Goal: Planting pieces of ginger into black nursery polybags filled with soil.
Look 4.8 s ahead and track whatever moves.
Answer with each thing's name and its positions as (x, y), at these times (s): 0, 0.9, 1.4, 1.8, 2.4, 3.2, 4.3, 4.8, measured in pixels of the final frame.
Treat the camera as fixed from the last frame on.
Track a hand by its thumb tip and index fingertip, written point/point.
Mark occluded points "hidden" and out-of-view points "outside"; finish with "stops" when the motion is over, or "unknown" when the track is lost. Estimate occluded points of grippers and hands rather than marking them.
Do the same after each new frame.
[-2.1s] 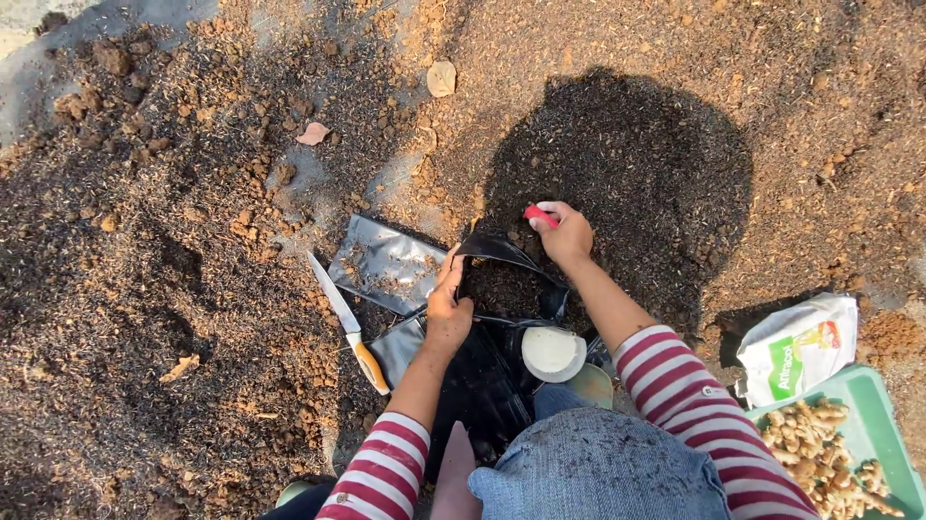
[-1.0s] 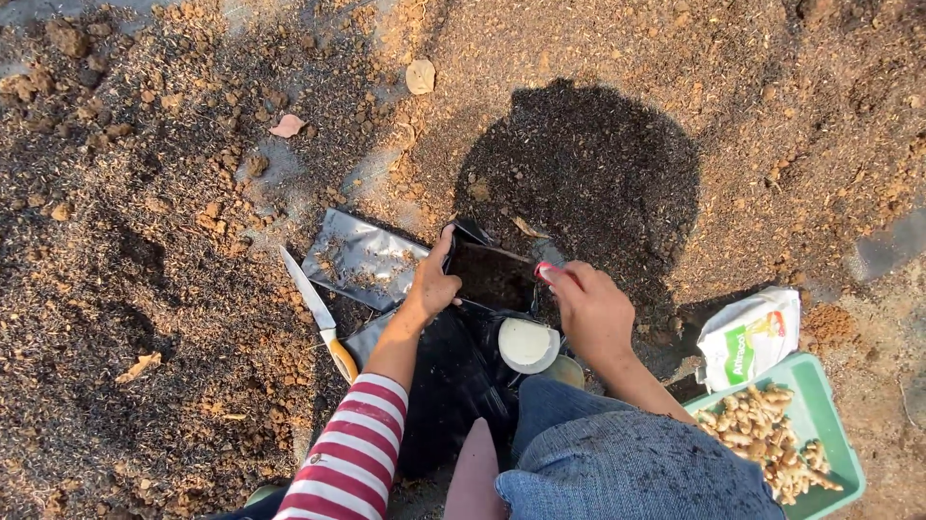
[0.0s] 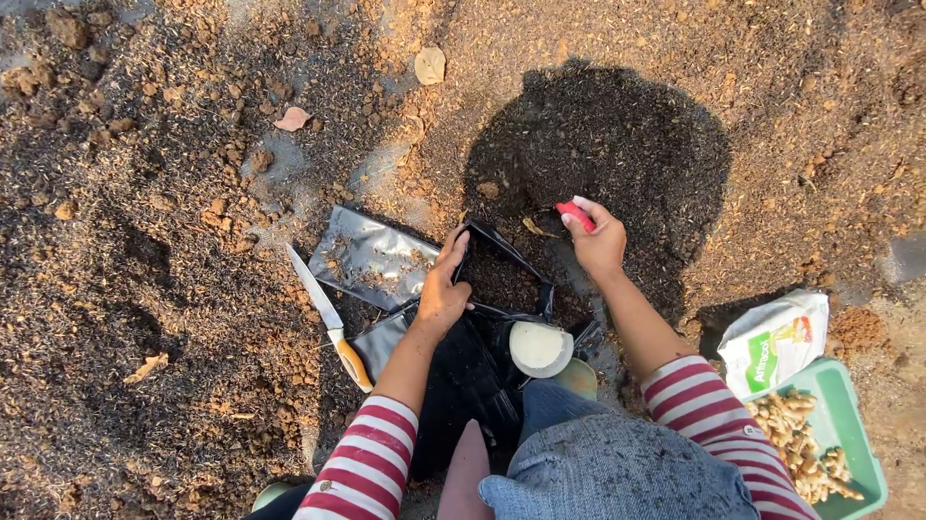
red-handled garden trowel: (557, 207) (518, 277) (551, 262) (527, 251) (609, 237) (609, 237) (609, 237) (614, 248)
open black polybag with soil: (501, 276) (497, 269) (513, 275) (499, 267) (504, 239) (419, 242) (421, 241) (430, 253)
small pale ginger piece: hidden hidden hidden hidden hidden (484, 289) (418, 242) (415, 249)
left hand: (464, 291)/(469, 229) (460, 268)/(460, 212) (485, 320)/(474, 257) (453, 285)/(444, 230) (468, 237)/(454, 189) (404, 290)/(364, 233) (418, 292)/(375, 244) (415, 293)/(381, 241)
right hand: (565, 217)/(577, 199) (552, 308)/(548, 285) (586, 296)/(581, 273) (561, 275)/(551, 257) (578, 282)/(577, 269) (498, 291)/(499, 285) (431, 248)/(440, 244) (565, 225)/(566, 208)

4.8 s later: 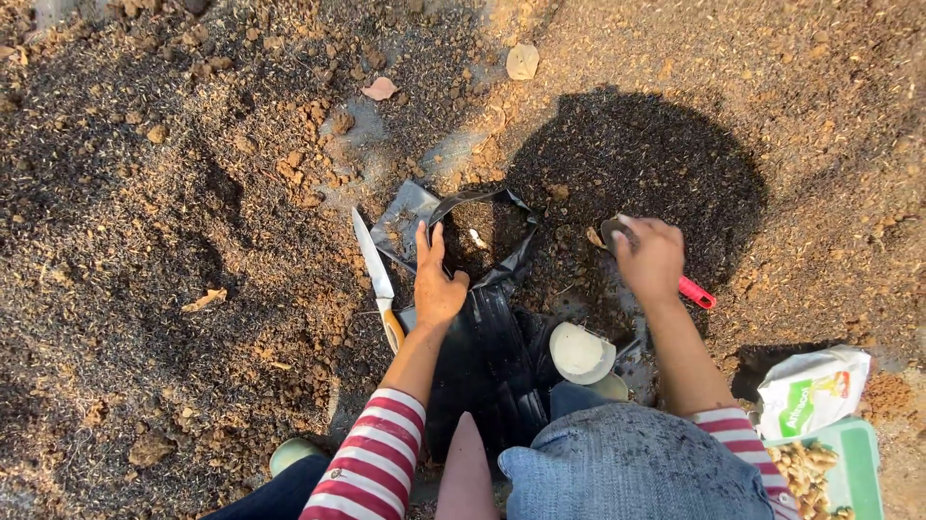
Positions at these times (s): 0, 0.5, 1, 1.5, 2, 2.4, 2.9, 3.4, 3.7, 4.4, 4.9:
red-handled garden trowel: (660, 266) (654, 264) (620, 197) (606, 205) (525, 221) (629, 308) (574, 211) (605, 225) (529, 233) (514, 237) (585, 209)
left hand: (460, 277)/(436, 219) (446, 265)/(425, 209) (442, 267)/(423, 207) (454, 263)/(423, 202) (449, 265)/(422, 202) (448, 266)/(426, 199) (448, 270)/(422, 202) (449, 268)/(425, 203) (451, 268)/(424, 201) (450, 268)/(422, 203) (434, 234)/(436, 198)
right hand: (617, 235)/(622, 218) (662, 289)/(673, 275) (625, 213)/(639, 202) (615, 227)/(632, 211) (555, 243)/(549, 226) (647, 327)/(653, 307) (577, 229)/(587, 212) (612, 252)/(626, 230) (549, 252)/(549, 225) (540, 259)/(535, 236) (560, 242)/(567, 213)

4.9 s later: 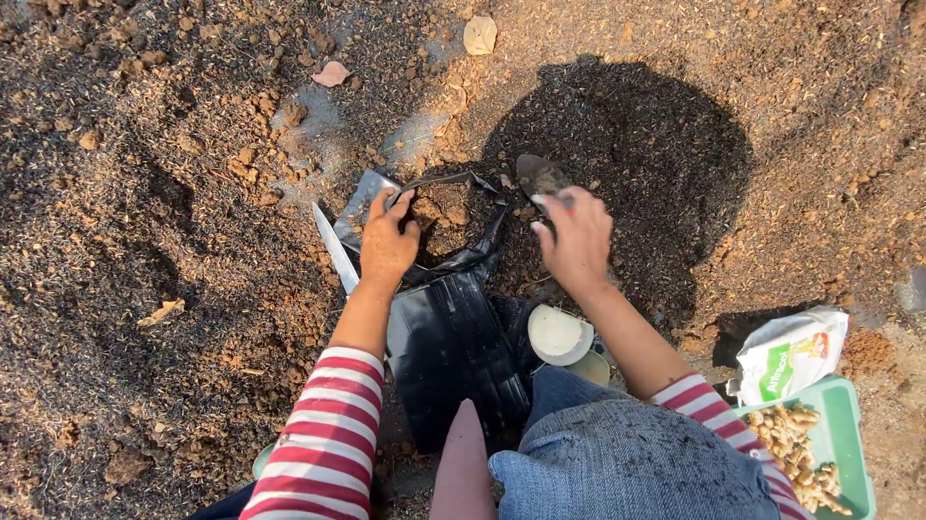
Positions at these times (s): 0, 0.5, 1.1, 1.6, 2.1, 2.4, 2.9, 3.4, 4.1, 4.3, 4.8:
red-handled garden trowel: (553, 191) (568, 202) (568, 202) (568, 202) (568, 202) (564, 210) (622, 299) (532, 179) (556, 199) (528, 209) (567, 259)
left hand: (411, 228)/(410, 192) (407, 247)/(404, 189) (413, 204)/(404, 192) (399, 255)/(407, 216) (421, 270)/(413, 191) (427, 266)/(419, 184) (421, 263)/(419, 196) (417, 263)/(408, 195) (429, 270)/(413, 192) stops
right hand: (536, 227)/(540, 197) (510, 226)/(513, 222) (492, 203)/(499, 202) (506, 235)/(505, 202) (512, 244)/(495, 176) (584, 248)/(591, 223) (645, 316)/(648, 302) (535, 198)/(545, 185) (577, 228)/(586, 202) (554, 234)/(555, 207) (589, 281)/(593, 271)

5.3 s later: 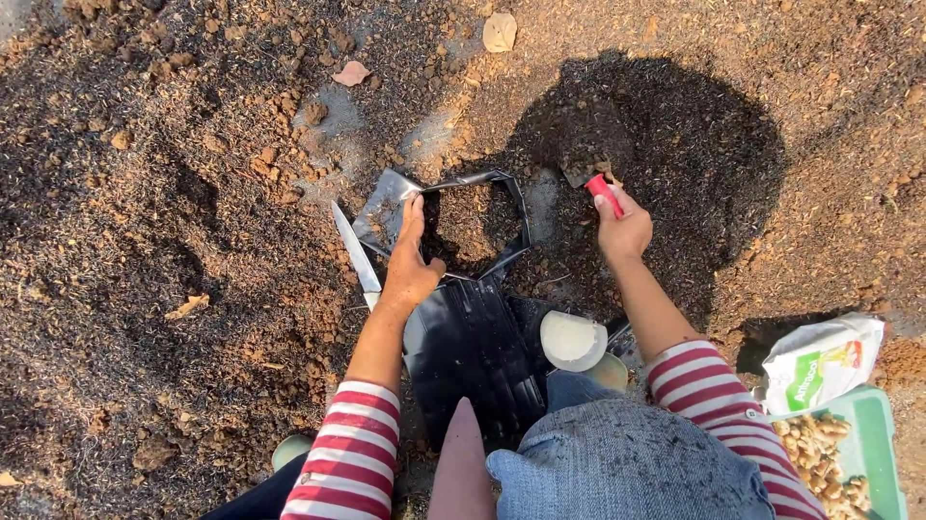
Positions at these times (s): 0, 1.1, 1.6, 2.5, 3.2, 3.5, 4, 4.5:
red-handled garden trowel: (590, 175) (513, 223) (618, 187) (613, 185) (596, 201) (609, 229) (609, 229) hidden
open black polybag with soil: (475, 225) (472, 222) (473, 223) (475, 222) (465, 221) (461, 231) (327, 255) outside
left hand: (435, 265)/(419, 192) (428, 261)/(422, 189) (446, 248)/(454, 227) (427, 248)/(424, 202) (425, 267)/(415, 201) (432, 280)/(413, 209) (279, 316)/(224, 232) outside
right hand: (599, 197)/(613, 186) (548, 246)/(547, 222) (632, 224)/(648, 201) (625, 219)/(633, 202) (604, 237)/(617, 209) (499, 238)/(482, 189) (403, 252)/(341, 164) outside

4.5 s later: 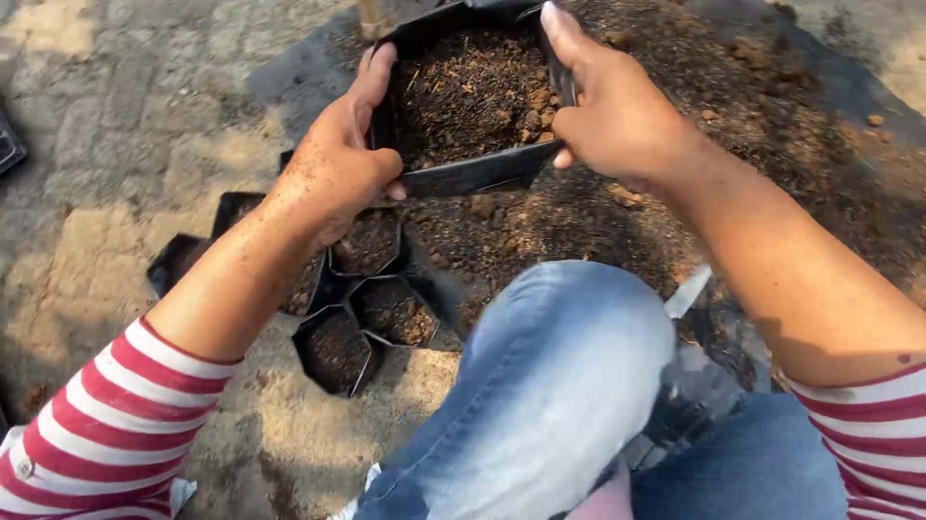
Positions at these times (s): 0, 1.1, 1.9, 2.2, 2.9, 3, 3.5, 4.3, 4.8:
open black polybag with soil: (470, 98) (248, 359) (244, 374) (238, 347) (242, 342) (232, 347) hidden hidden hidden
stack of flat black polybags: (692, 404) (692, 404) (692, 404) (692, 404) (692, 404) (692, 404) (692, 404) (661, 371) (643, 377)
left hand: (394, 165)/(389, 45) (237, 398)/(204, 363) (245, 332)/(253, 330) (243, 303)/(248, 300) (297, 342)/(275, 313) (278, 346)/(259, 318) (386, 128)/(372, 142) (825, 218)/(850, 206) (838, 219)/(868, 203)
right hand: (566, 118)/outside (281, 341)/(234, 296) (470, 161)/(442, 115) (519, 201)/(498, 158) (497, 189)/(470, 157) (504, 180)/(478, 148) (786, 323)/(787, 327) (727, 353)/(743, 361) (651, 372)/(684, 355)

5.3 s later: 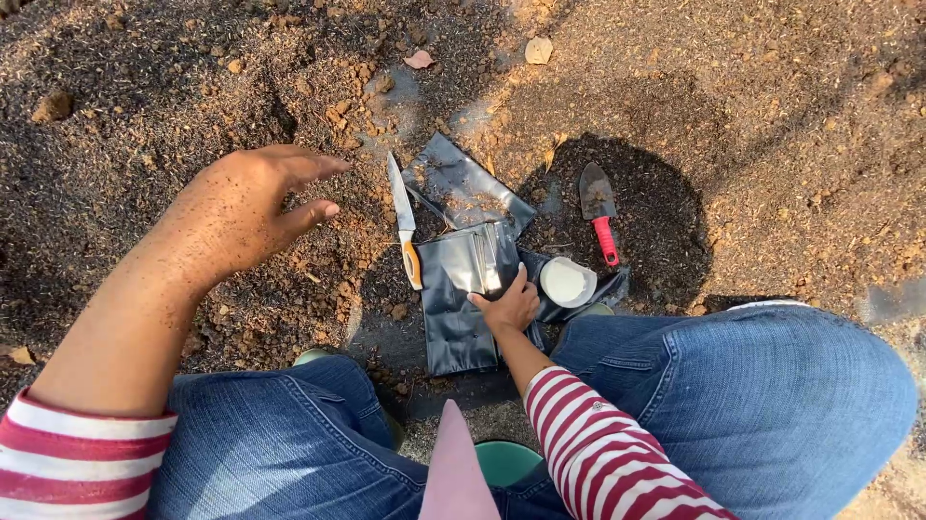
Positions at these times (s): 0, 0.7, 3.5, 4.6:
stack of flat black polybags: (473, 298) (475, 303) outside hidden
white plastic cup: (567, 282) (567, 282) (567, 282) (555, 312)
right hand: (472, 297)/(525, 263) (475, 294)/(507, 284) (778, 474)/(862, 500) (559, 295)/(553, 283)

